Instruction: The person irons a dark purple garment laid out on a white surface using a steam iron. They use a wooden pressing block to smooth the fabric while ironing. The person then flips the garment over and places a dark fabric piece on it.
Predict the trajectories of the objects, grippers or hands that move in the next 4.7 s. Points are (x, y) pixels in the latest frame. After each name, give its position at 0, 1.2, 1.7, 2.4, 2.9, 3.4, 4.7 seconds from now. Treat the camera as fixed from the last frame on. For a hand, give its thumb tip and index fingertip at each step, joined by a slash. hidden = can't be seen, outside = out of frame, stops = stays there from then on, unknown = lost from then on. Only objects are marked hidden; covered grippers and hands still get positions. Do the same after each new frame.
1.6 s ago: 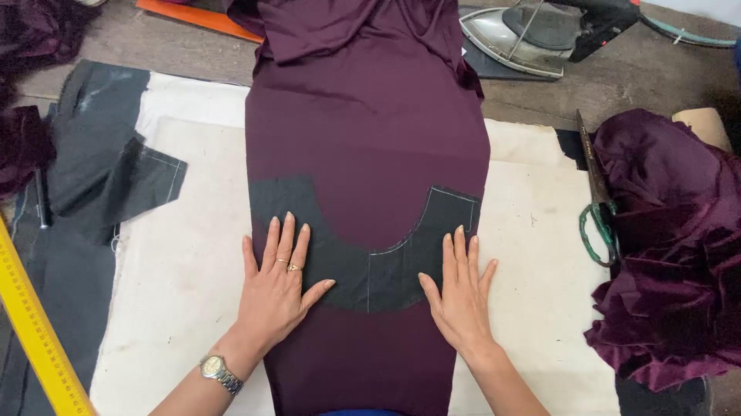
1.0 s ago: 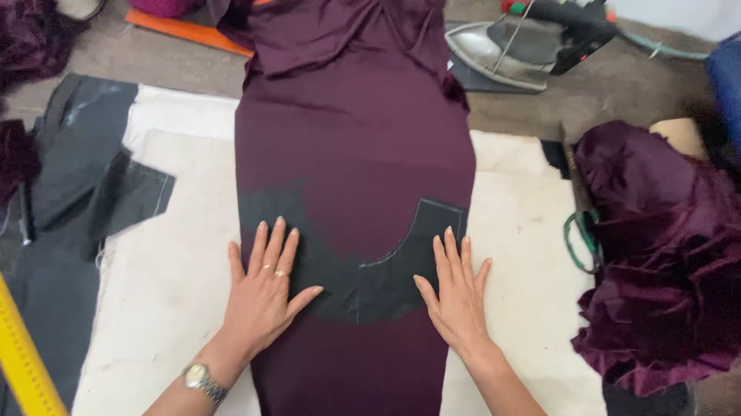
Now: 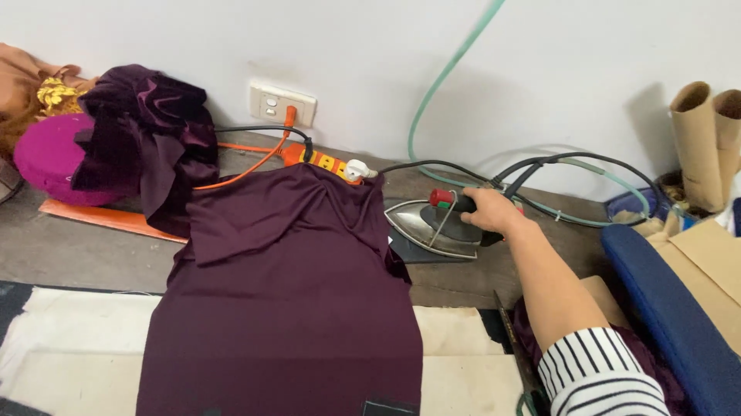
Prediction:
steam iron with red knob: (449, 224) outside outside outside outside outside outside
left hand: outside/(90, 393) outside outside outside outside outside outside
right hand: (462, 217)/(462, 198) outside outside outside outside outside outside

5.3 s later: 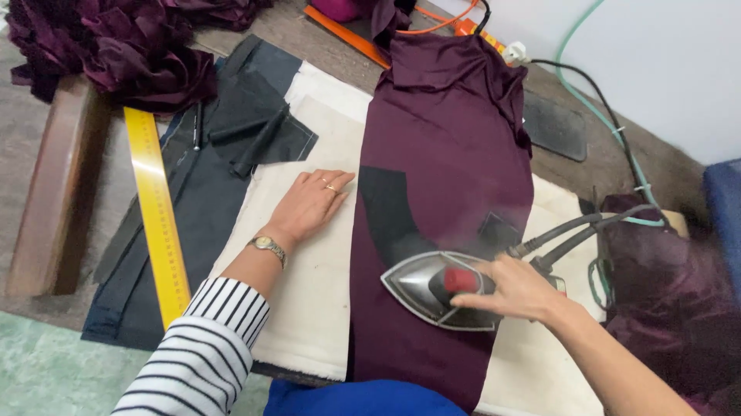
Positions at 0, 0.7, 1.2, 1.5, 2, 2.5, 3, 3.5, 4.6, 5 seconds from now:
steam iron with red knob: (461, 290) (439, 232) (417, 213) (413, 210) (406, 203) (407, 204) (409, 205) (409, 204) (498, 246) (499, 266)
left hand: (347, 194)/(351, 178) (331, 172)/(332, 165) (333, 170)/(332, 168) (333, 170)/(331, 169) (333, 170)/(329, 168) (333, 170)/(329, 169) (332, 171)/(326, 170) (331, 171)/(326, 170) (324, 169)/(322, 169) (324, 170)/(320, 170)
right hand: (453, 298)/(477, 294) (437, 202)/(455, 230) (412, 184)/(427, 203) (408, 186)/(424, 200) (399, 177)/(414, 192) (399, 179)/(411, 194) (402, 177)/(413, 191) (401, 178)/(415, 192) (513, 259)/(506, 245) (509, 281)/(514, 271)

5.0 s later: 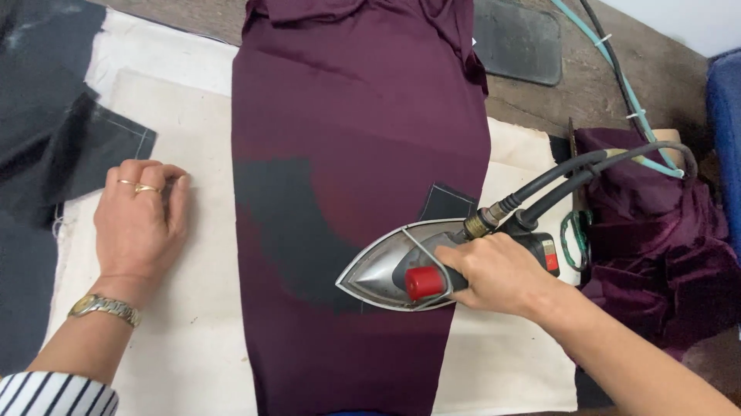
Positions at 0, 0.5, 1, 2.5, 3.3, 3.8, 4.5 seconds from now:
steam iron with red knob: (440, 266) (440, 266) (441, 267) (460, 216) stops
right hand: (454, 283)/(458, 273) (457, 290)/(457, 275) (458, 290)/(455, 276) (483, 227)/(485, 219) (469, 221)/(487, 218) (468, 219)/(485, 217) (464, 223)/(482, 217)

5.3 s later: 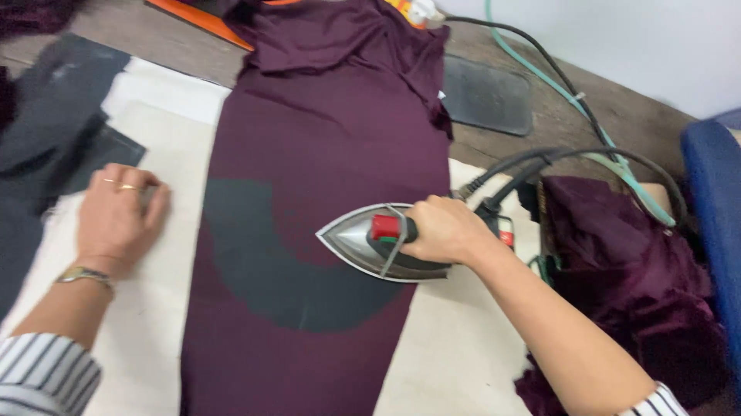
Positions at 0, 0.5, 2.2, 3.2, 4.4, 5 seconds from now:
wooden pressing block: hidden hidden outside (161, 180) stops
left hand: (163, 189)/(155, 185) (160, 187)/(151, 185) (1, 374)/outside (182, 190)/(140, 175) stops

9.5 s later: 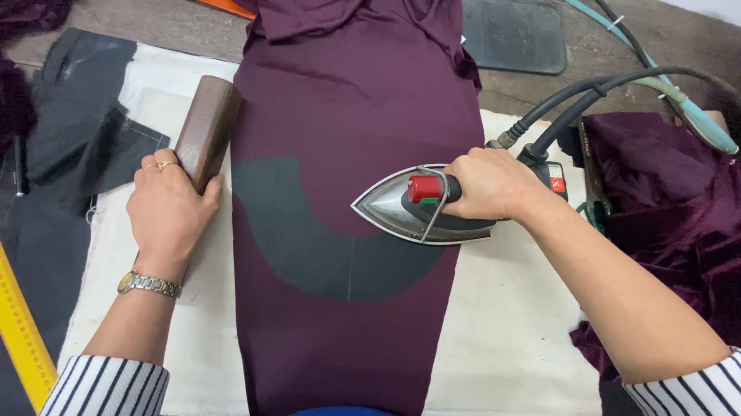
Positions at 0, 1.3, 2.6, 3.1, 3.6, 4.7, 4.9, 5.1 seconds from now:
right hand: (448, 204)/(470, 199) (447, 205)/(468, 200) (447, 205)/(467, 201) (447, 206)/(468, 200) (447, 204)/(466, 201) (453, 200)/(464, 199) (455, 200)/(463, 200) (448, 213)/(451, 214)

